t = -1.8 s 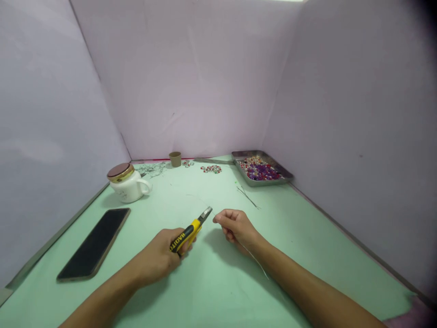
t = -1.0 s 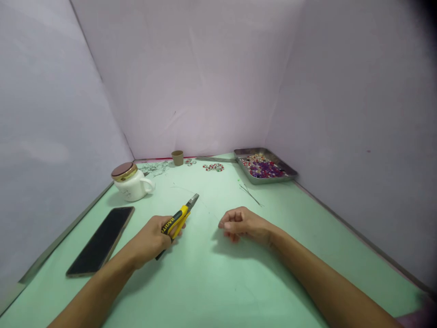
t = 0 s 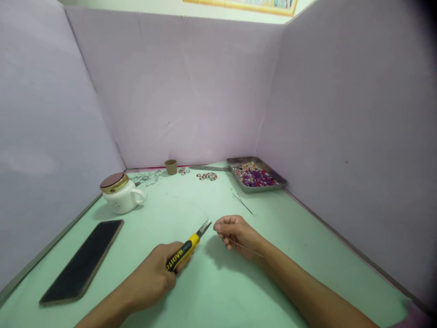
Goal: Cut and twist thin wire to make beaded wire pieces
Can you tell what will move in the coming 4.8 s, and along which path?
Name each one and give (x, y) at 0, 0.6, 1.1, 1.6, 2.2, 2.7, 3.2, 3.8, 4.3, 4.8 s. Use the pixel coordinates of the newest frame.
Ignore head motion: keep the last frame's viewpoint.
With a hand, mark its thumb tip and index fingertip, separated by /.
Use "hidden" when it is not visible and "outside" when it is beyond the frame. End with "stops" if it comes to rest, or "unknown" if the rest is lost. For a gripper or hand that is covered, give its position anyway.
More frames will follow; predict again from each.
yellow and black pliers: (188, 247) (185, 242) (185, 244) (189, 246) (178, 233) (184, 239) (185, 239) (185, 242) (191, 246) (187, 244)
left hand: (168, 283)/(176, 268) (168, 274)/(175, 265) (166, 279)/(175, 267) (169, 283)/(179, 268) (164, 264)/(178, 253) (172, 274)/(181, 262) (171, 272)/(185, 260) (170, 273)/(181, 264) (172, 279)/(181, 268) (171, 276)/(180, 266)

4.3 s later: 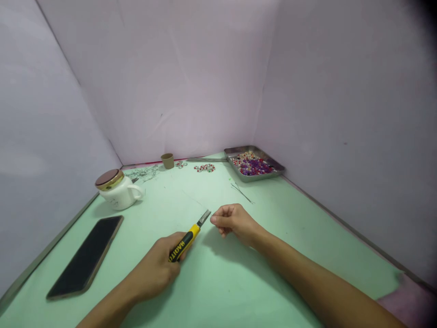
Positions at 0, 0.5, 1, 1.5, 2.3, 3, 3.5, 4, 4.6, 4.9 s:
yellow and black pliers: (190, 236) (185, 234) (183, 233) (189, 237) (190, 237) (180, 231) (166, 224) (169, 224) (186, 244) (161, 218)
left hand: (173, 268)/(181, 257) (172, 265)/(179, 255) (168, 268)/(181, 255) (171, 270)/(182, 260) (172, 271)/(189, 258) (166, 262)/(179, 249) (154, 260)/(160, 244) (156, 258)/(167, 247) (162, 272)/(173, 265) (156, 234)/(160, 232)
right hand: (211, 219)/(216, 222) (211, 222)/(216, 225) (211, 220)/(216, 222) (212, 221)/(216, 222) (214, 219)/(217, 221) (215, 221)/(218, 223) (214, 219)/(219, 222) (211, 220)/(217, 224) (209, 224)/(215, 227) (215, 209)/(220, 215)

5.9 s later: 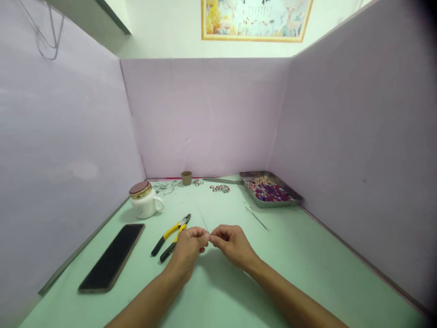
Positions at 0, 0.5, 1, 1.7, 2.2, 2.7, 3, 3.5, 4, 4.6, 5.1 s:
thin wire strand: (208, 233) (203, 235) (215, 243) (216, 249) (213, 250) (217, 243) (219, 240) (220, 237) stops
left hand: (210, 234)/(209, 240) (204, 230)/(203, 239) (210, 252)/(208, 258) (206, 269)/(207, 276) (204, 285)/(200, 298) (211, 269)/(223, 276) (217, 266)/(231, 265) (217, 259)/(224, 265) (218, 256)/(226, 258) (214, 251)/(213, 259) (206, 250)/(209, 257)
right hand: (211, 237)/(212, 243) (210, 241)/(207, 240) (215, 230)/(213, 228) (222, 223)/(214, 226) (214, 234)/(205, 237) (225, 220)/(221, 221) (229, 215)/(226, 216) (231, 214)/(226, 216) (232, 212)/(228, 214) stops

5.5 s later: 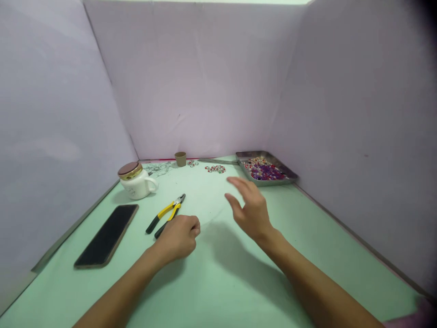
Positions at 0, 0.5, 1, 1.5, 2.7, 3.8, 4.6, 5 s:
thin wire strand: (210, 218) (203, 232) (202, 232) (202, 233) (205, 224) (205, 234) (202, 227) (201, 222)
left hand: (193, 231)/(195, 238) (197, 234)/(198, 240) (198, 233)/(194, 240) (199, 234)/(195, 242) (194, 222)/(201, 222) (203, 233)/(201, 240) (202, 225)/(200, 232) (203, 219)/(202, 218)
right hand: (227, 198)/(224, 184) (208, 236)/(208, 244) (211, 239)/(213, 246) (208, 240)/(209, 245) (211, 227)/(208, 232) (212, 240)/(217, 251) (205, 229)/(209, 239) (211, 215)/(208, 216)

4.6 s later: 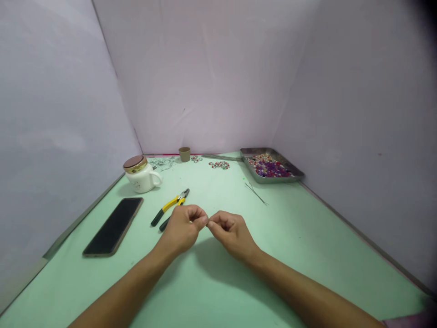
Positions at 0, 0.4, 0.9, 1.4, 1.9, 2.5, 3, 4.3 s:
thin wire strand: (208, 221) (207, 216) (212, 219) (215, 223) (217, 226) (216, 225) (211, 223) (211, 225)
left hand: (208, 219)/(205, 226) (209, 213)/(208, 213) (213, 231)/(215, 233) (213, 228)/(213, 231) (214, 236)/(214, 239) (214, 232)/(216, 237) (208, 226)/(208, 235) (205, 230)/(208, 234)
right hand: (210, 223)/(214, 233) (217, 209)/(213, 210) (214, 213)/(209, 216) (217, 211)/(214, 210) (218, 219)/(218, 219) (217, 223)/(215, 220) (213, 223)/(213, 220) (216, 225)/(210, 224)

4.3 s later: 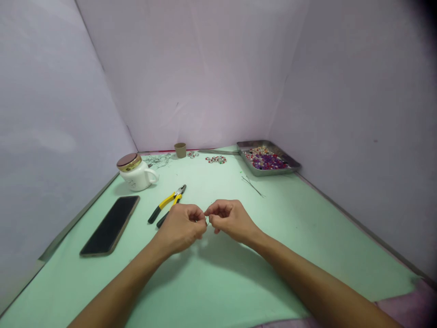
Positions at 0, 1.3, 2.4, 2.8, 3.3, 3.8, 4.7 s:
thin wire strand: (207, 220) (207, 216) (196, 231) (197, 244) (203, 217) (209, 215) (211, 195)
left hand: (201, 225)/(204, 229) (205, 219)/(204, 225) (193, 211)/(192, 218) (206, 213)/(204, 221) (199, 211)/(198, 217) (186, 202)/(184, 208) (175, 213)/(176, 207)
right hand: (213, 219)/(206, 218) (213, 210)/(208, 213) (208, 210)/(214, 217) (204, 215)/(212, 219) (206, 223)/(213, 228) (233, 219)/(237, 221) (225, 191)/(226, 193)

